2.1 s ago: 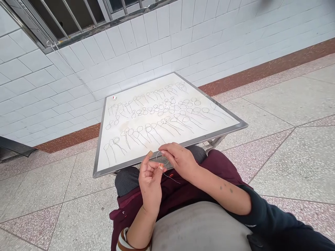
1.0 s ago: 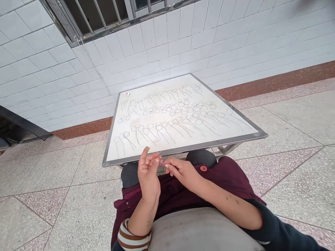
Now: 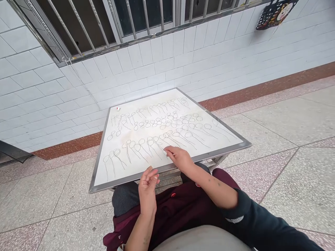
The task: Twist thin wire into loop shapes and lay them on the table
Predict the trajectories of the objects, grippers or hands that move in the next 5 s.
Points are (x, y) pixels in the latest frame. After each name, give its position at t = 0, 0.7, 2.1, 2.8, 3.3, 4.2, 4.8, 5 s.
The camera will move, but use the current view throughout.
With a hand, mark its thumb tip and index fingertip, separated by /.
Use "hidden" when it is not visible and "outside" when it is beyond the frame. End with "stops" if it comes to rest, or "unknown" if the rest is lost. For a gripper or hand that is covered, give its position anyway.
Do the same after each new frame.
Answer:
thin wire bent into a large loop: (158, 177) (152, 176) (156, 141) (157, 139) (157, 138) (154, 138) (152, 136) (150, 136)
left hand: (155, 175)/(151, 168) (151, 175)/(149, 170) (155, 140)/(151, 132) (156, 137)/(151, 133) (156, 136)/(152, 132) (153, 136)/(145, 131) (150, 134)/(143, 130) (148, 134)/(142, 130)
right hand: (167, 151)/(164, 151) (164, 149)/(163, 149) (162, 144)/(163, 145) (159, 140)/(160, 142) (160, 139)/(159, 142) (160, 142)/(158, 142) (163, 143)/(162, 146) (163, 144)/(163, 148)

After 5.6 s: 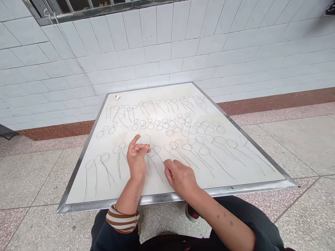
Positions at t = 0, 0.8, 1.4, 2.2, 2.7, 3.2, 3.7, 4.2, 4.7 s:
thin wire bent into a large loop: (151, 146) (163, 150) (101, 137) (47, 164) (54, 162) (60, 159) (62, 158) (119, 153) (142, 151)
small figure-eight wire loop: (102, 132) (102, 132) (102, 132) (102, 132) (102, 132) (98, 135) (93, 139) (133, 152) (147, 145)
left hand: (148, 145)/(140, 136) (164, 150)/(156, 140) (104, 141)/(96, 134) (51, 164)/(41, 162) (55, 162)/(48, 160) (62, 158)/(57, 155) (64, 157)/(60, 154) (116, 152)/(119, 143) (142, 152)/(142, 143)
right hand: (170, 165)/(168, 170) (173, 160)/(172, 163) (170, 156)/(172, 160) (142, 165)/(142, 168) (104, 139)/(103, 140) (109, 140)/(105, 142) (100, 140)/(98, 141) (132, 151)/(132, 151) (149, 142)/(145, 134)

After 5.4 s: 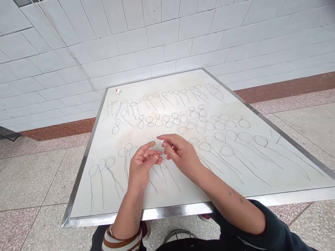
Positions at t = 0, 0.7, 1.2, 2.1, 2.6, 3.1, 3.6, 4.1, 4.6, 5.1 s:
thin wire bent into a large loop: (158, 154) (160, 154) (154, 149) (139, 145) (137, 146) (138, 144) (138, 145) (140, 144) (143, 142) (139, 146)
left hand: (158, 154)/(155, 143) (161, 155)/(158, 142) (154, 151)/(148, 141) (141, 150)/(130, 139) (140, 151)/(129, 139) (141, 151)/(131, 139) (143, 151)/(134, 141) (145, 151)/(133, 139) (145, 150)/(138, 138) (145, 151)/(132, 140)
right hand: (166, 145)/(157, 139) (167, 147)/(161, 142) (160, 154)/(157, 148) (163, 153)/(163, 149) (155, 161)/(153, 161) (158, 161)/(151, 162) (161, 165)/(154, 164) (156, 165)/(154, 164) (157, 162)/(152, 162) (153, 160)/(152, 163)

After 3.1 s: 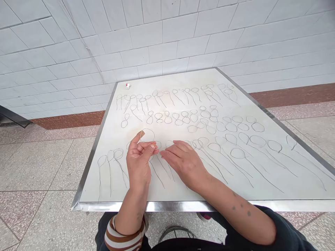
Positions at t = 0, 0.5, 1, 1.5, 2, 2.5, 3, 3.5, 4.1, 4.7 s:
thin wire bent into a large loop: (149, 137) (150, 138) (152, 138) (154, 135) (151, 139) (150, 139) (151, 139) (141, 137) (148, 133) (149, 131)
left hand: (153, 144)/(142, 132) (155, 144)/(146, 134) (156, 145)/(144, 132) (158, 143)/(149, 131) (157, 144)/(143, 133) (155, 144)/(143, 133) (155, 145)/(145, 132) (146, 143)/(134, 130) (160, 146)/(146, 129) (160, 145)/(146, 129)
right hand: (168, 156)/(160, 156) (170, 160)/(163, 158) (166, 159)/(163, 159) (168, 156)/(162, 156) (165, 154)/(163, 157) (165, 158)/(160, 157) (167, 160)/(160, 160) (164, 161)/(161, 165) (165, 158)/(162, 160) (166, 156)/(163, 161)

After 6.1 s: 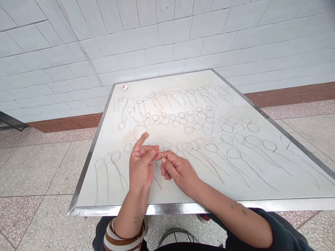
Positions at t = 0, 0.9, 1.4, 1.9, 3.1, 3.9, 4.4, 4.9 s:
thin wire bent into a large loop: (143, 135) (141, 138) (151, 136) (148, 141) (146, 142) (137, 141) (141, 136) (131, 138)
left hand: (155, 148)/(147, 134) (152, 146)/(140, 135) (159, 147)/(155, 139) (159, 148)/(152, 136) (156, 147)/(147, 137) (146, 145)/(135, 135) (151, 145)/(141, 133) (142, 145)/(127, 134)
right hand: (163, 161)/(156, 162) (163, 157)/(158, 156) (163, 154)/(161, 161) (163, 154)/(159, 161) (169, 157)/(161, 155) (162, 161)/(157, 162) (161, 160)/(156, 163) (159, 166)/(156, 169)

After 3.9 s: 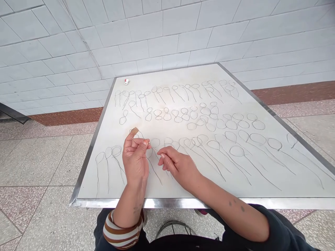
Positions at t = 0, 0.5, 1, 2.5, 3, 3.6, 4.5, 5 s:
thin wire bent into a large loop: (138, 136) (142, 130) (131, 133) (174, 136) (193, 127) (238, 105) outside outside
left hand: (147, 140)/(136, 129) (152, 140)/(142, 127) (143, 140)/(128, 128) (173, 151)/(156, 126) (180, 154)/(166, 130) (180, 160)/(171, 136) unknown
right hand: (163, 157)/(158, 157) (162, 156)/(157, 159) (160, 161)/(157, 164) (174, 143)/(175, 150) (188, 133)/(189, 140) (235, 116)/(231, 124) unknown

